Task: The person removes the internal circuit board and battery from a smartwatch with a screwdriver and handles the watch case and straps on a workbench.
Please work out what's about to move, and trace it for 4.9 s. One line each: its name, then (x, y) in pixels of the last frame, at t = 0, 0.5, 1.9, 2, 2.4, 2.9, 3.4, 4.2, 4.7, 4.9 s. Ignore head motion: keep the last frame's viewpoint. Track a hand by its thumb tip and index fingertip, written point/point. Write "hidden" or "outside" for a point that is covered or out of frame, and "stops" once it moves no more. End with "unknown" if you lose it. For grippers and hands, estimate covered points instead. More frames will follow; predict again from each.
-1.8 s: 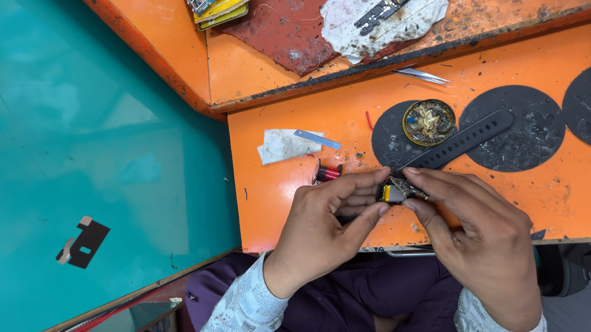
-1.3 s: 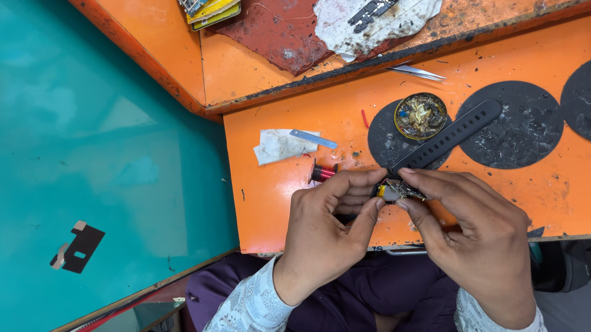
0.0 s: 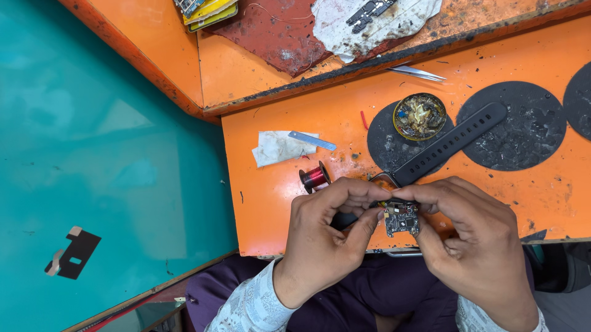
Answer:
smartwatch circuit board module: (400, 215) (392, 200) (388, 205) (389, 206) (387, 203) (387, 200) (387, 202) (392, 206) (389, 215) (389, 215)
left hand: (378, 213)/(381, 194) (380, 215)/(376, 185) (374, 217)/(381, 182) (375, 217)/(382, 182) (375, 217)/(380, 182) (376, 218)/(380, 186) (375, 216)/(377, 189) (379, 225)/(383, 193) stops
right hand: (423, 220)/(402, 188) (413, 219)/(415, 176) (405, 226)/(408, 214) (407, 224)/(408, 211) (403, 223)/(406, 209) (406, 223)/(404, 207) (411, 218)/(410, 205) (414, 215)/(418, 190) (410, 222)/(422, 204) (408, 222)/(424, 206)

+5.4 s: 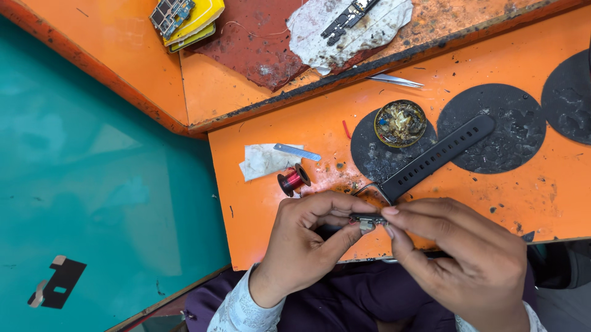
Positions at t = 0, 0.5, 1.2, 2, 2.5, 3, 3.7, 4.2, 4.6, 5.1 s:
smartwatch circuit board module: (368, 220) (371, 210) (372, 207) (374, 207) stops
left hand: (359, 227)/(366, 206) (365, 224)/(367, 200) (365, 226)/(372, 196) (361, 221)/(371, 192) (365, 228)/(372, 196) (365, 223)/(373, 199) (353, 233)/(364, 195) (348, 223)/(359, 201) stops
right hand: (393, 225)/(396, 208) (408, 216)/(392, 191) (389, 221)/(387, 185) (390, 220)/(390, 184) (393, 222)/(391, 186) (396, 224)/(394, 190) (401, 218)/(398, 188) (398, 215)/(397, 192) stops

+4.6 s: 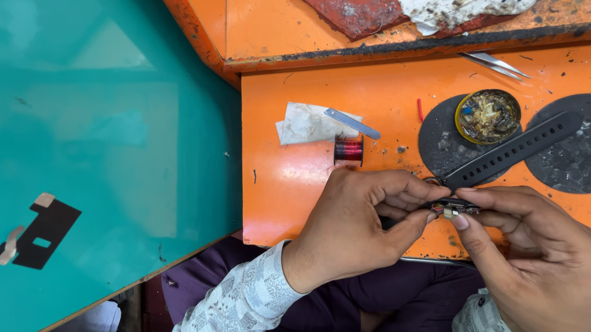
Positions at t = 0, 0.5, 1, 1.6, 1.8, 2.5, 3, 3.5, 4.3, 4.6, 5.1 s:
smartwatch circuit board module: (452, 207) (454, 209) (454, 209) (458, 207) (457, 211) (453, 205) (447, 209) (454, 233) (442, 202) stops
left hand: (428, 214)/(443, 192) (430, 215)/(441, 195) (430, 212)/(447, 195) (437, 212)/(448, 192) (443, 218)/(454, 198) (441, 215)/(450, 195) (452, 222)/(460, 196) (450, 231)/(468, 218) (442, 215)/(445, 194) (437, 218)/(439, 197) (445, 215)/(444, 197)
right hand: (465, 220)/(473, 195) (466, 220)/(470, 197) (466, 219)/(472, 196) (470, 222)/(476, 196) (470, 226)/(475, 201) (476, 223)/(483, 193) (471, 225)/(482, 202) (474, 244)/(496, 223) outside outside outside

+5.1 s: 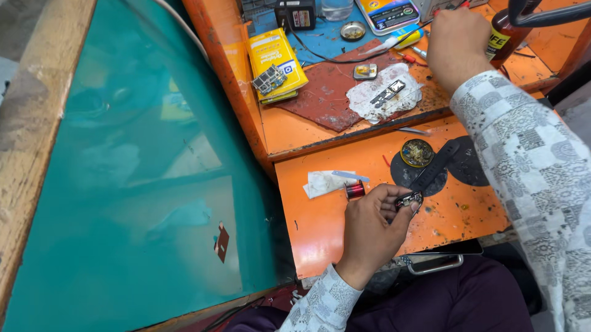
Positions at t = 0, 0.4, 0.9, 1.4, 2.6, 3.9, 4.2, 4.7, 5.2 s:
silver precision screwdriver: (449, 89) (458, 132) (475, 245) (472, 240) (468, 240) (469, 239) (468, 241) (470, 241) (454, 229)
right hand: (443, 44)/(448, 37) (481, 154)/(476, 135) (461, 236)/(473, 226) (460, 233)/(473, 224) (458, 233)/(465, 221) (458, 233)/(466, 221) (455, 236)/(466, 223) (458, 234)/(467, 221) (467, 230)/(450, 223)

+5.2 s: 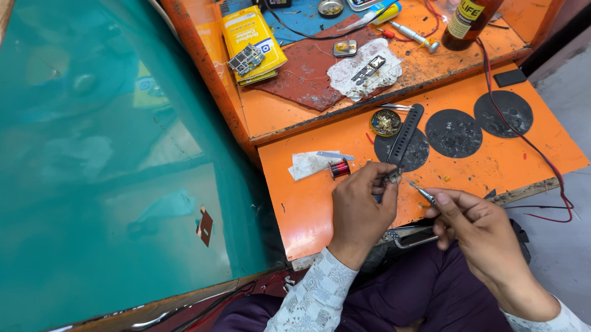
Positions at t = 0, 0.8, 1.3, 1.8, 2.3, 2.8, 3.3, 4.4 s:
watch case with black straps: (391, 169) (396, 179) (397, 184) (397, 186) stops
silver precision screwdriver: (430, 198) (435, 179) (434, 184) (435, 183) (434, 184) (433, 186) (436, 189) (437, 201)
left hand: (396, 179)/(393, 170) (387, 180)/(387, 164) (390, 183)/(392, 167) (390, 185)/(391, 169) (389, 186)/(392, 171) (391, 185)/(387, 174) (390, 187)/(379, 185) (387, 184)/(382, 177)
right hand: (443, 200)/(427, 196) (414, 187)/(409, 162) (413, 192)/(407, 173) (411, 191)/(408, 175) (411, 191)/(409, 176) (411, 190)/(407, 177) (410, 191)/(407, 176) (407, 198)/(404, 180)

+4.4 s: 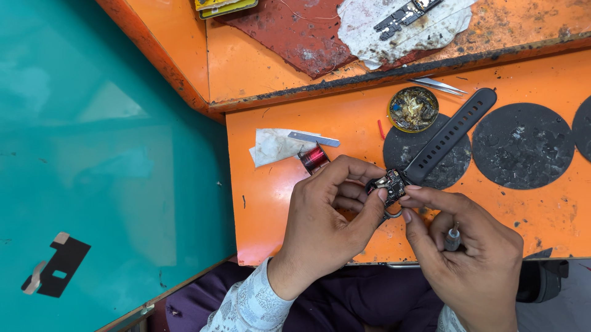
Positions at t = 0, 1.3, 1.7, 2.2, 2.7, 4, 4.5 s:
silver precision screwdriver: (452, 237) (451, 241) (452, 240) (451, 242) (449, 243) (539, 214) (514, 189)
right hand: (411, 213)/(418, 188) (406, 210)/(434, 185) (404, 211)/(436, 183) (406, 206)/(443, 180) (402, 219)/(449, 177) (522, 217)/(534, 197) (493, 201)/(511, 192)

